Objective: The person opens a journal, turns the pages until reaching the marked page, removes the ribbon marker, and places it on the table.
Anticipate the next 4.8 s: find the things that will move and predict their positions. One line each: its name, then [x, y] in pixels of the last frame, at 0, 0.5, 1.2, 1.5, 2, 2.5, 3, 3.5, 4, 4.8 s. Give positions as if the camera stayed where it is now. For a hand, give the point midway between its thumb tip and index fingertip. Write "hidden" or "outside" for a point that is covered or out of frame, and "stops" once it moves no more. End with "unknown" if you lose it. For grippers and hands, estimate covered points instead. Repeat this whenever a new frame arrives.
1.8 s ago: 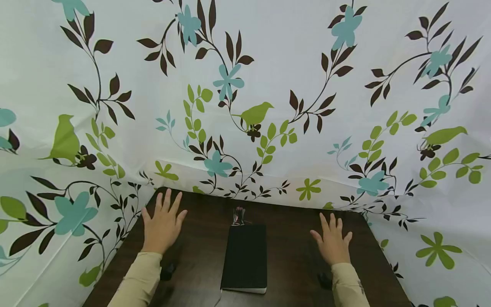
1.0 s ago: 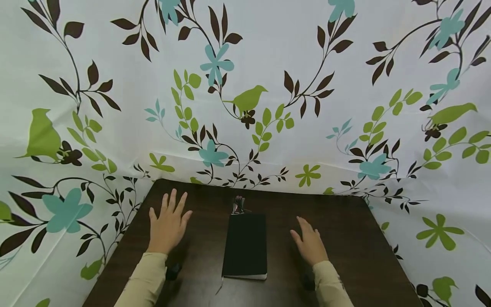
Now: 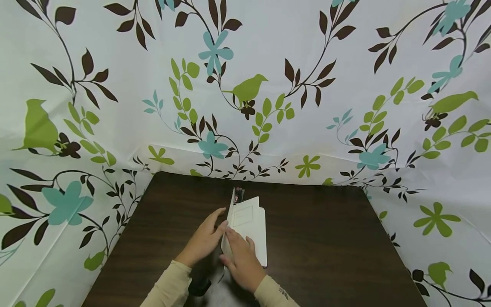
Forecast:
black journal with white pages: [242, 232] [232, 229] stops
left hand: [223, 219] [207, 227] [207, 222] [207, 230] [206, 233] [206, 232] [207, 230] [209, 224] [209, 229] [204, 234]
right hand: [220, 245] [246, 239] [210, 260] [219, 257] [252, 252] [252, 245] [245, 237] [217, 252] [221, 257] [255, 255]

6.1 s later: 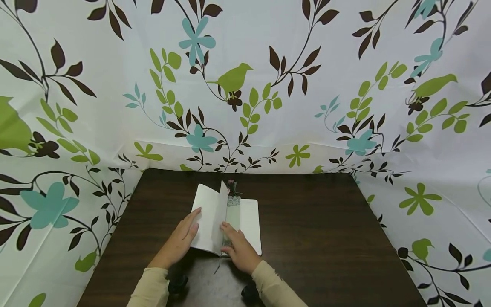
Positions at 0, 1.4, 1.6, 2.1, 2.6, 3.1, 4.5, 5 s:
pale bookmark with blue patterned ends and tassel: [232, 219] [238, 220] [245, 219] [294, 220] [329, 220] [331, 220] [344, 221] [344, 221]
left hand: [196, 219] [197, 231] stops
right hand: [217, 240] [231, 245] [238, 244] [288, 242] [330, 240] [333, 236] unknown

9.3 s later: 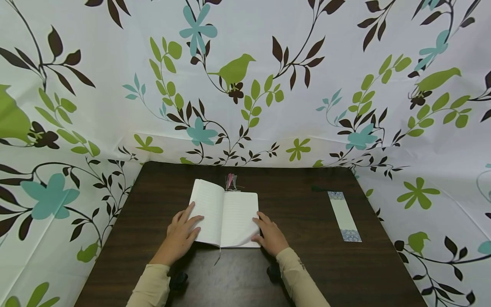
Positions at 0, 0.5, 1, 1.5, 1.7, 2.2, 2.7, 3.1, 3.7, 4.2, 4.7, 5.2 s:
right hand: [250, 231] [245, 223] [220, 235] [210, 245] [211, 246] [223, 241] [240, 236] [248, 236] [250, 237] [249, 235] [249, 223] [227, 229]

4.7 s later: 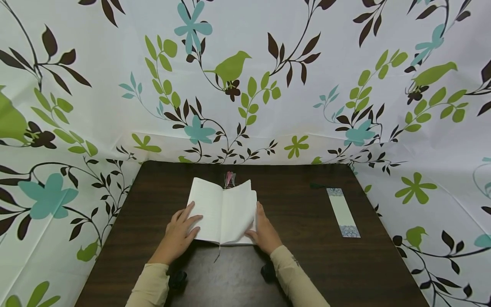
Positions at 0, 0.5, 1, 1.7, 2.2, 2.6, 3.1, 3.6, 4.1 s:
left hand: [197, 226] [198, 225] [193, 216] [194, 223] stops
right hand: [248, 221] [226, 227] [212, 240] [213, 243] [226, 239] [236, 235] [247, 232] unknown

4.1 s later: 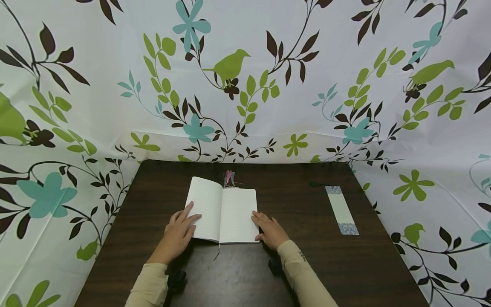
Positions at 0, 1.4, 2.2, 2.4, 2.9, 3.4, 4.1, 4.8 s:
right hand: [251, 231] [247, 223] [219, 234] [212, 241] [211, 246] [227, 238] [245, 232] [249, 231]

